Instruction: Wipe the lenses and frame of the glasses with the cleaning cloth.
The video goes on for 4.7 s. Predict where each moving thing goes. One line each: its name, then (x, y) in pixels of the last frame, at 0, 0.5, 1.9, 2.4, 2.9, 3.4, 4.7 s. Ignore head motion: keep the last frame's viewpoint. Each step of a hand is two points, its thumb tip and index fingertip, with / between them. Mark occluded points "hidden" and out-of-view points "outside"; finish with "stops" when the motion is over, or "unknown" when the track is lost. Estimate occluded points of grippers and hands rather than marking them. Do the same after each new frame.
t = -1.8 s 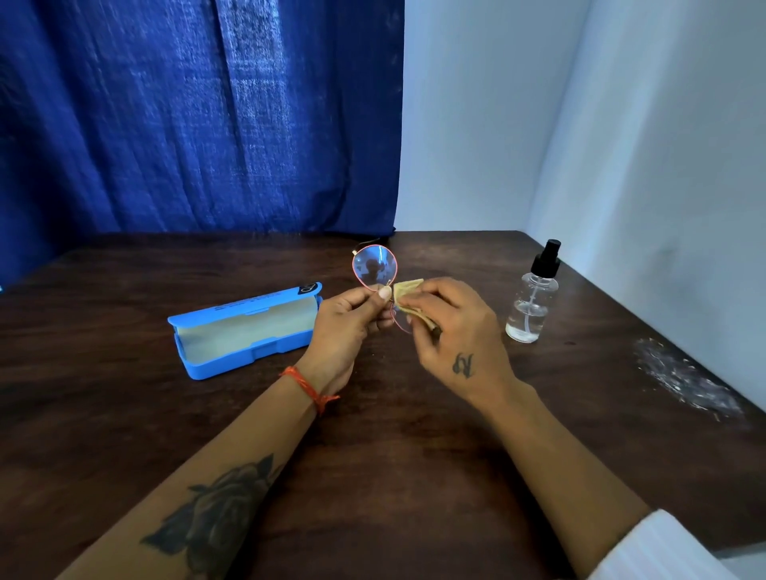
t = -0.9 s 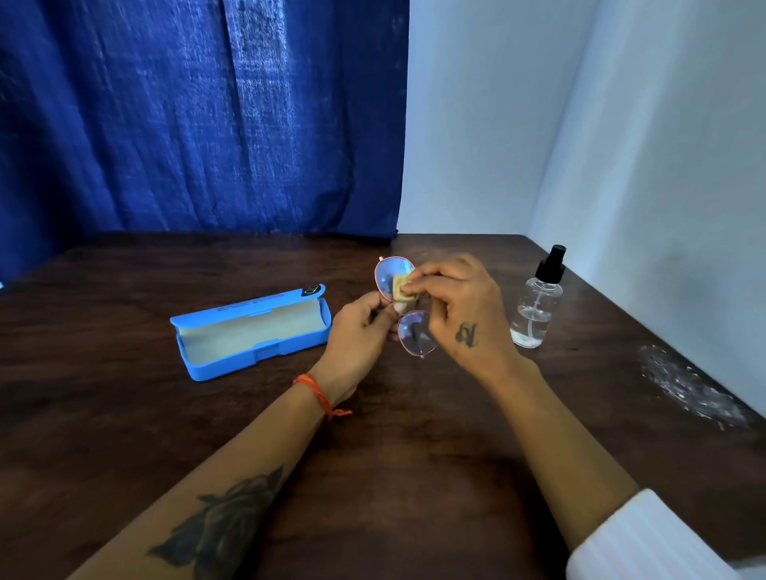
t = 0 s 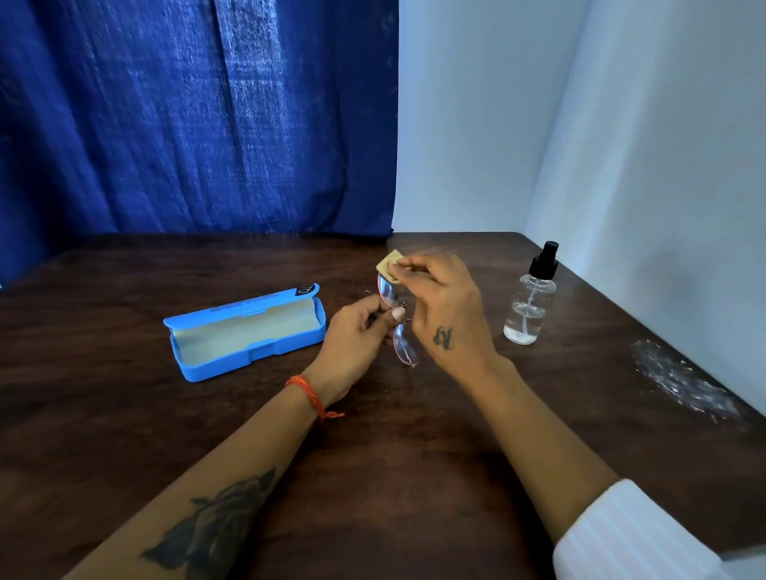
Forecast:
pink-rimmed glasses: (396, 315) (399, 315) (402, 323) (395, 300) (388, 296) (382, 291) (362, 273)
yellow cleaning cloth: (390, 267) (386, 290) (387, 274) (422, 274) (402, 335) (420, 312) (461, 321)
left hand: (400, 308)/(410, 309) (397, 305)/(409, 296) (403, 307)/(416, 306) (390, 295)/(399, 304) (386, 290)/(394, 304) (378, 285)/(385, 300) (357, 275)/(365, 267)
right hand: (420, 287)/(397, 266) (411, 303)/(388, 291) (413, 295)/(387, 273) (444, 286)/(420, 265) (427, 338)/(409, 341) (420, 314)/(416, 304) (474, 328)/(466, 316)

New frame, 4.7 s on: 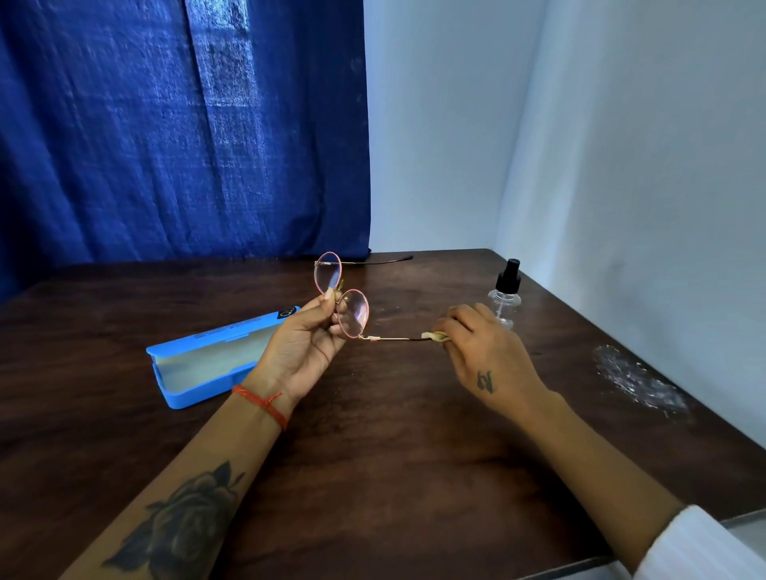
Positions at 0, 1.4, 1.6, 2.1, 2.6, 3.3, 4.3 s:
pink-rimmed glasses: (341, 295) (361, 319) (361, 321) (345, 310) (354, 313) (361, 311) (401, 338)
yellow cleaning cloth: (437, 336) (407, 289) (423, 288) (472, 276) (390, 411) stops
left hand: (337, 297)/(344, 290) (355, 323)/(366, 320) (354, 322)/(363, 320) (340, 310)/(348, 307) (347, 304)/(354, 302) (348, 297)/(356, 295) (355, 332)/(365, 327)
right hand: (449, 342)/(441, 331) (415, 289)/(416, 276) (435, 291)/(438, 279) (478, 283)/(486, 295) (400, 417)/(384, 405) (405, 318)/(409, 307) (442, 318)/(429, 311)

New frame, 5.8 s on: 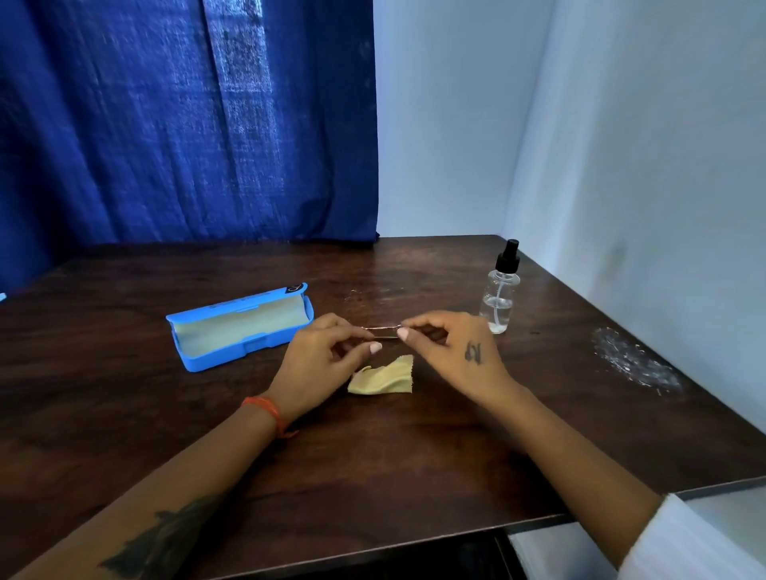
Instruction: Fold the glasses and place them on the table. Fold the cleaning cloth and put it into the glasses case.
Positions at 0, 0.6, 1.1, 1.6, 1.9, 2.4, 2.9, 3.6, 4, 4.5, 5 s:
yellow cleaning cloth: (384, 378) (385, 361) (369, 354) (362, 395) (368, 411) (362, 411) (344, 388) (234, 323) stops
left hand: (374, 346)/(375, 333) (370, 343)/(378, 333) (347, 370)/(350, 352) (284, 412)/(311, 418) (306, 429)/(322, 419) (310, 419)/(313, 383) (287, 395)/(283, 383) (180, 330)/(177, 323) (189, 335)/(180, 329) (189, 343)/(201, 336) (231, 358)/(215, 344)
right hand: (398, 328)/(399, 321) (378, 358)/(381, 340) (394, 300)/(392, 291) (414, 385)/(407, 379) (425, 406)/(427, 407) (415, 388)/(412, 364) (399, 378)/(404, 372) (297, 308)/(294, 302) (305, 311)/(301, 300) (262, 346)/(264, 317) (258, 345)/(266, 319)

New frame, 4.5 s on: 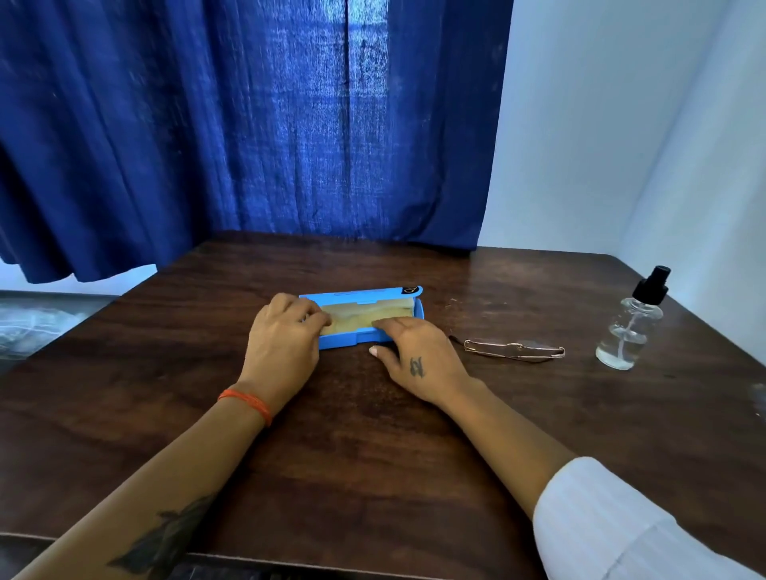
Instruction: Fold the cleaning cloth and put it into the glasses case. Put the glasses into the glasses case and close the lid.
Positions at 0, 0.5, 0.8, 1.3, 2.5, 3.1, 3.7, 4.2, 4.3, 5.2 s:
pink-rimmed glasses: (512, 350) (512, 350) (512, 350) (513, 350) (404, 309) (364, 316) (372, 328) hidden hidden hidden
blue glasses case: (359, 318) (359, 318) (359, 318) (359, 318) (366, 318) (361, 317) (364, 325) (364, 327) (365, 328) (444, 326)
left hand: (308, 332)/(319, 326) (347, 352)/(328, 335) (350, 351)/(331, 338) (347, 299)/(320, 262) (339, 296)/(334, 295) (342, 297)/(334, 294) (350, 322)/(357, 299) (355, 334)/(360, 297) (354, 338)/(360, 299) (417, 338)/(385, 299)
right hand: (371, 344)/(373, 316) (368, 343)/(375, 318) (379, 340)/(376, 313) (514, 368)/(507, 355) (433, 319)/(431, 320) (393, 330)/(379, 322) (398, 297)/(393, 272) (393, 322)/(383, 291) (393, 326)/(383, 294) (471, 338)/(501, 304)

